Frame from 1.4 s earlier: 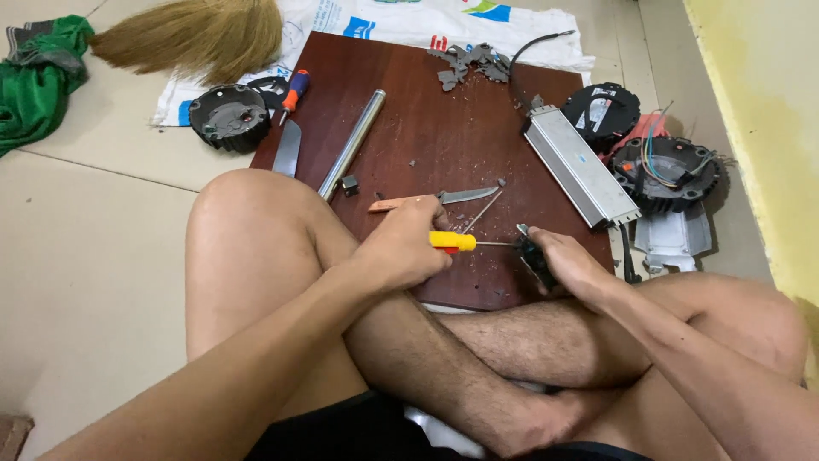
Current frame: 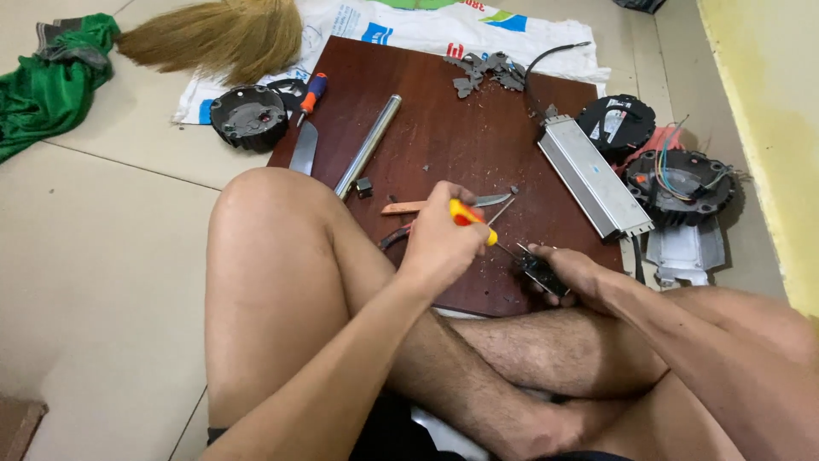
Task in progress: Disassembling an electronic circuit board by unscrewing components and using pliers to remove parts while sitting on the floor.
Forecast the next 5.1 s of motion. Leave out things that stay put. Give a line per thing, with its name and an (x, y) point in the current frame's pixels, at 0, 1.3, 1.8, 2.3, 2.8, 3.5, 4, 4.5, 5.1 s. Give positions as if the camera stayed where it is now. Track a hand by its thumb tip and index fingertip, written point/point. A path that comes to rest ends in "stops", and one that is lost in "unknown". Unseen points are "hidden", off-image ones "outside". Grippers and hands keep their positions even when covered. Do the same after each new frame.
yellow-handled screwdriver: (484, 232) (494, 230) (497, 230) (504, 232) (485, 234) (503, 264) (481, 297) (474, 298) (489, 285)
small circuit board with metal side plates: (541, 273) (534, 277) (534, 281) (534, 282) (535, 279) (548, 262) (548, 257) (531, 267) (529, 270)
left hand: (482, 237)/(474, 205) (510, 256)/(509, 248) (511, 252)/(503, 250) (518, 261)/(511, 256) (506, 263)/(505, 256) (498, 260)/(506, 249) (504, 295)/(481, 234) (475, 317)/(475, 287) (477, 298)/(483, 293)
right hand: (531, 248)/(529, 272) (512, 251)/(515, 277) (511, 254)/(514, 281) (512, 257)/(511, 282) (513, 253)/(514, 279) (543, 221)/(530, 253) (536, 255)/(530, 247) (522, 269)/(514, 260) (525, 270)/(512, 258)

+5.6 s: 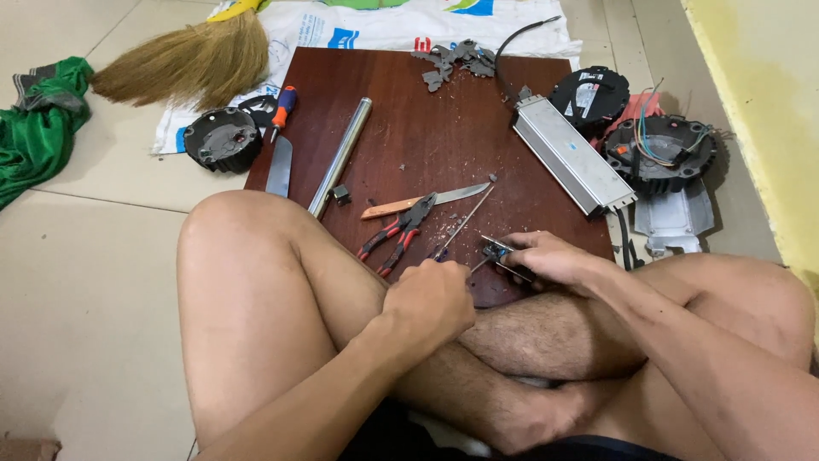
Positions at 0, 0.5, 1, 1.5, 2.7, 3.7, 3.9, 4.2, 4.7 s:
yellow-handled screwdriver: (470, 274) (461, 283) (473, 267) (470, 264) (460, 268) (440, 259) (447, 264) stops
left hand: (453, 295)/(462, 287) (467, 274)/(476, 282) (455, 287)/(453, 283) (449, 289)/(453, 257) (450, 281)/(446, 263) (437, 280)/(421, 251) (447, 275)/(429, 273) (459, 281)/(431, 255) (443, 278)/(435, 251)
right hand: (504, 262)/(494, 254) (516, 261)/(498, 257) (509, 260)/(499, 253) (508, 261)/(497, 252) (512, 250)/(499, 232) (507, 248)/(493, 246) (505, 250)/(493, 235) (511, 255)/(500, 240) (513, 257)/(501, 244)

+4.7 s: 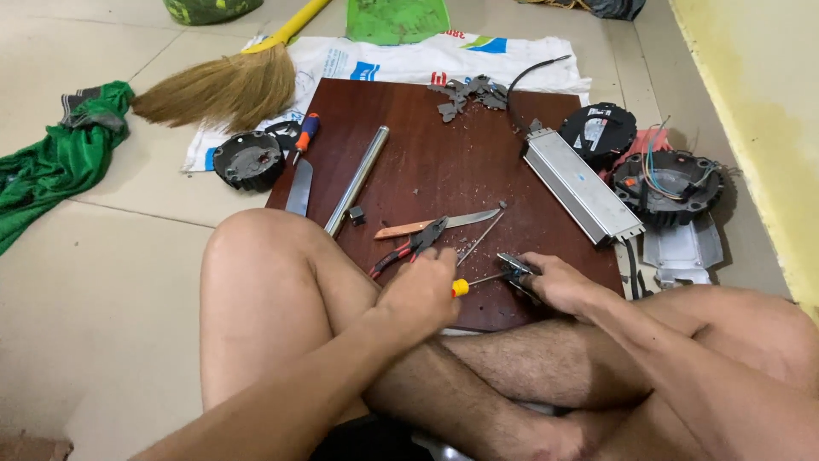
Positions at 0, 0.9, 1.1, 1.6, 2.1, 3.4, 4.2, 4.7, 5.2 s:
yellow-handled screwdriver: (459, 288) (466, 286) (463, 288) (459, 285) (482, 273) (443, 261) (457, 263) stops
small circuit board with metal side plates: (520, 275) (518, 276) (518, 275) (519, 277) (520, 275) (521, 273) (534, 266) (538, 265) (531, 270)
left hand: (453, 299)/(446, 273) (465, 290)/(456, 301) (486, 290)/(459, 302) (458, 272)/(462, 294) (468, 275)/(465, 278) (437, 266)/(437, 261) (452, 262)/(446, 260) (453, 263)/(447, 260) (447, 265)/(439, 264)
right hand: (522, 283)/(511, 269) (521, 285)/(511, 273) (519, 286)/(510, 274) (521, 284)/(512, 275) (521, 283)/(511, 275) (521, 274)/(514, 274) (527, 237)/(523, 269) (530, 237)/(527, 273) (524, 247)/(527, 268)

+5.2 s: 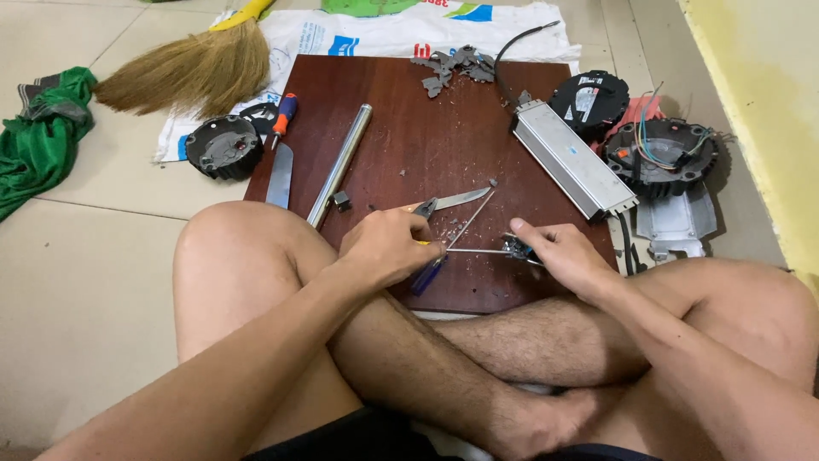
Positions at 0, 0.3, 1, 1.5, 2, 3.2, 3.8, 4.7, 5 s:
yellow-handled screwdriver: (445, 250) (438, 260) (439, 259) (444, 255) (437, 255) (449, 243) (465, 274) stops
small circuit board with metal side plates: (523, 250) (512, 276) (513, 274) (524, 256) (518, 260) (534, 241) (530, 252) stops
left hand: (436, 250)/(428, 249) (435, 259)/(427, 255) (435, 261)/(426, 255) (441, 255)/(429, 252) (438, 261)/(434, 255) (444, 249)/(438, 250) (466, 282)/(472, 274) stops
right hand: (515, 226)/(519, 248) (500, 251)/(508, 274) (506, 251)/(517, 276) (524, 236)/(526, 256) (520, 237)/(526, 266) (516, 213)/(518, 234) (530, 220)/(530, 240) (517, 223)/(523, 236) (513, 223)/(525, 235)

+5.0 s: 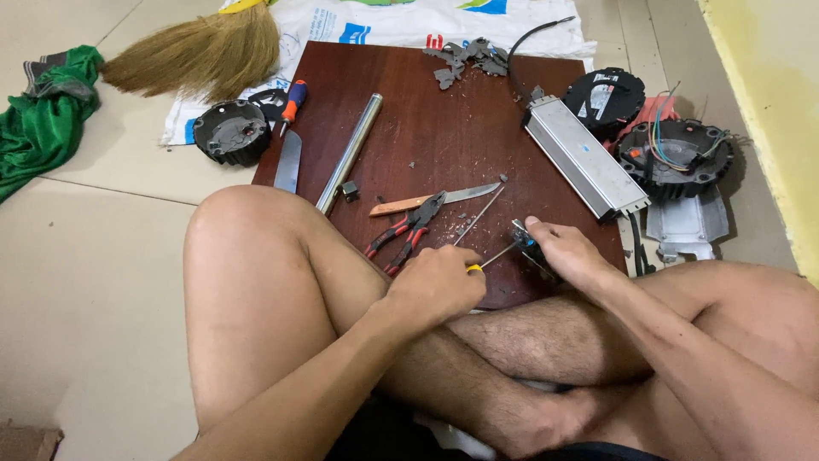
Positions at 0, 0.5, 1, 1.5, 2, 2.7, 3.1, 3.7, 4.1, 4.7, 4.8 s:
yellow-handled screwdriver: (475, 269) (474, 261) (467, 255) (471, 250) (419, 199) (425, 189) stops
blue-handled long screwdriver: (462, 236) (462, 236) (462, 236) (462, 236) (462, 236) (433, 212) (450, 228) (455, 230) stops
left hand: (478, 273)/(484, 267) (469, 268)/(452, 275) (462, 264)/(446, 268) (466, 254)/(448, 250) (410, 220)/(403, 202) (417, 200)/(409, 206) (441, 222)/(416, 223) (446, 223)/(425, 224) (458, 222)/(431, 233) (449, 219)/(424, 224) (447, 220)/(425, 223)
right hand: (524, 219)/(534, 232) (534, 220)/(533, 232) (538, 221)/(535, 237) (535, 217)/(544, 227) (535, 224)/(536, 234) (536, 235)/(528, 224) (531, 242)/(518, 233) (534, 242)/(520, 237) (545, 236)/(539, 243) stops

